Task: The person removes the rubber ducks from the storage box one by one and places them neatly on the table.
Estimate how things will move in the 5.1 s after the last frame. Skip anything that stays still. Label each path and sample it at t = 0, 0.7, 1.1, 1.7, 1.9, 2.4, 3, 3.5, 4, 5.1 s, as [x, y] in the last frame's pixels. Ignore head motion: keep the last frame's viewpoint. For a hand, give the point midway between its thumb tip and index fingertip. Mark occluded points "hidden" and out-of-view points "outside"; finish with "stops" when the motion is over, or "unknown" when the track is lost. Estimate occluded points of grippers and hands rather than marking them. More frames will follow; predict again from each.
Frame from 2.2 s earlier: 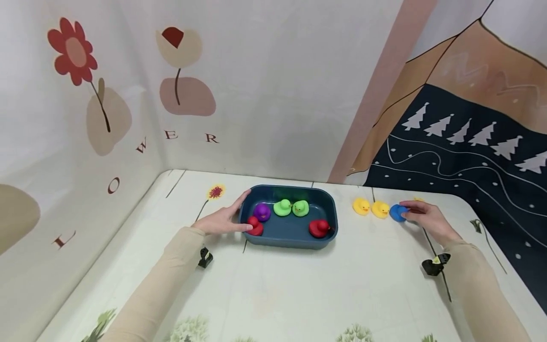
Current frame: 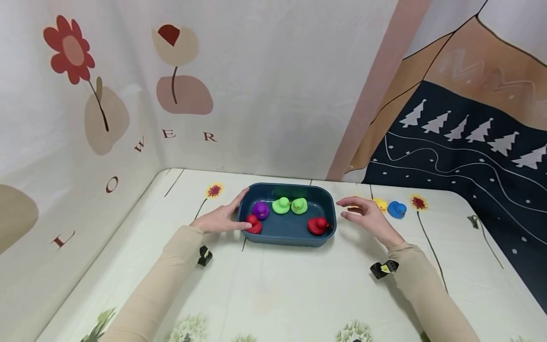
red rubber duck: [318, 226] [318, 226] [318, 226] [317, 226] [316, 226] [317, 226] [323, 217] [333, 214] [348, 214] [377, 219]
right hand: [332, 208] [318, 215] [313, 220] [310, 222] [310, 222] [307, 222] [316, 213] [327, 209] [340, 209] [371, 214]

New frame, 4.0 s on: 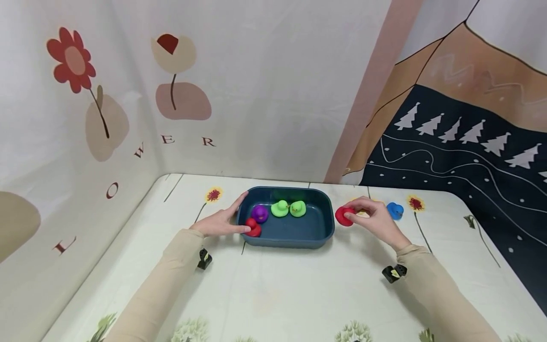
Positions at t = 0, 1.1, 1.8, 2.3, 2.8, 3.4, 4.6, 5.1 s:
red rubber duck: [345, 216] [375, 220] [392, 223] [402, 224] [408, 225] [415, 221] [411, 212] [411, 211]
right hand: [338, 210] [368, 215] [386, 219] [397, 219] [405, 219] [413, 215] [409, 207] [408, 207]

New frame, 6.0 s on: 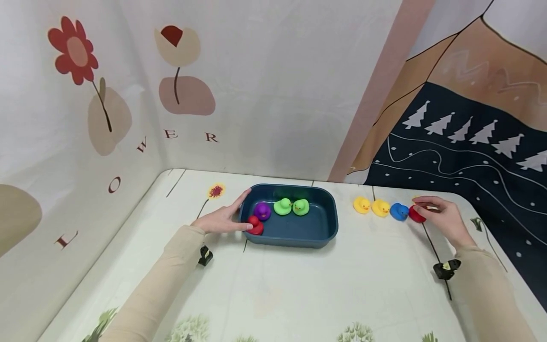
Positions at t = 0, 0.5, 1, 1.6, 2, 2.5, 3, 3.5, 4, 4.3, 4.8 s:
right hand: [409, 203] [395, 203] [381, 203] [364, 203] [353, 202] [340, 202] [328, 204] [313, 208] [298, 207] [292, 202] [290, 202]

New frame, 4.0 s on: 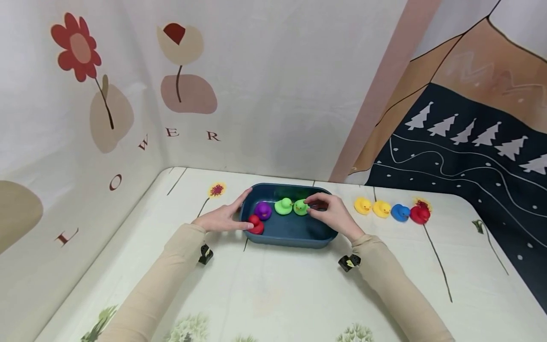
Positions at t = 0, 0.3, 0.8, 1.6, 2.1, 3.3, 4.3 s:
green rubber duck: [302, 207] [302, 207] [302, 207] [296, 214] [291, 218] [291, 218] [310, 215]
right hand: [299, 207] [293, 202] [291, 202] [286, 212] [282, 217] [285, 216] [306, 213]

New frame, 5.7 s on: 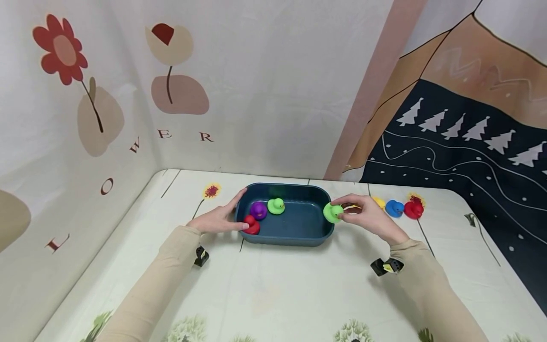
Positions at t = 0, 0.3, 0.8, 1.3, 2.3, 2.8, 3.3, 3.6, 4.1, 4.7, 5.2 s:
green rubber duck: [332, 213] [338, 214] [346, 217] [354, 223] [362, 223] stops
right hand: [329, 210] [334, 211] [343, 215] [350, 220] [356, 220] [356, 220] [358, 217] [359, 213] [353, 212] [335, 213] [318, 212]

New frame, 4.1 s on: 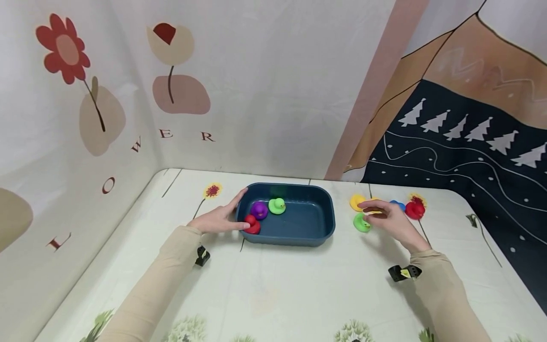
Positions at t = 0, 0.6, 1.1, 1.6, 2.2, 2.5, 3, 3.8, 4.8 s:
right hand: [354, 212] [336, 213] [319, 213] [307, 207] [290, 196] [285, 188] [279, 186] [271, 193] [270, 208]

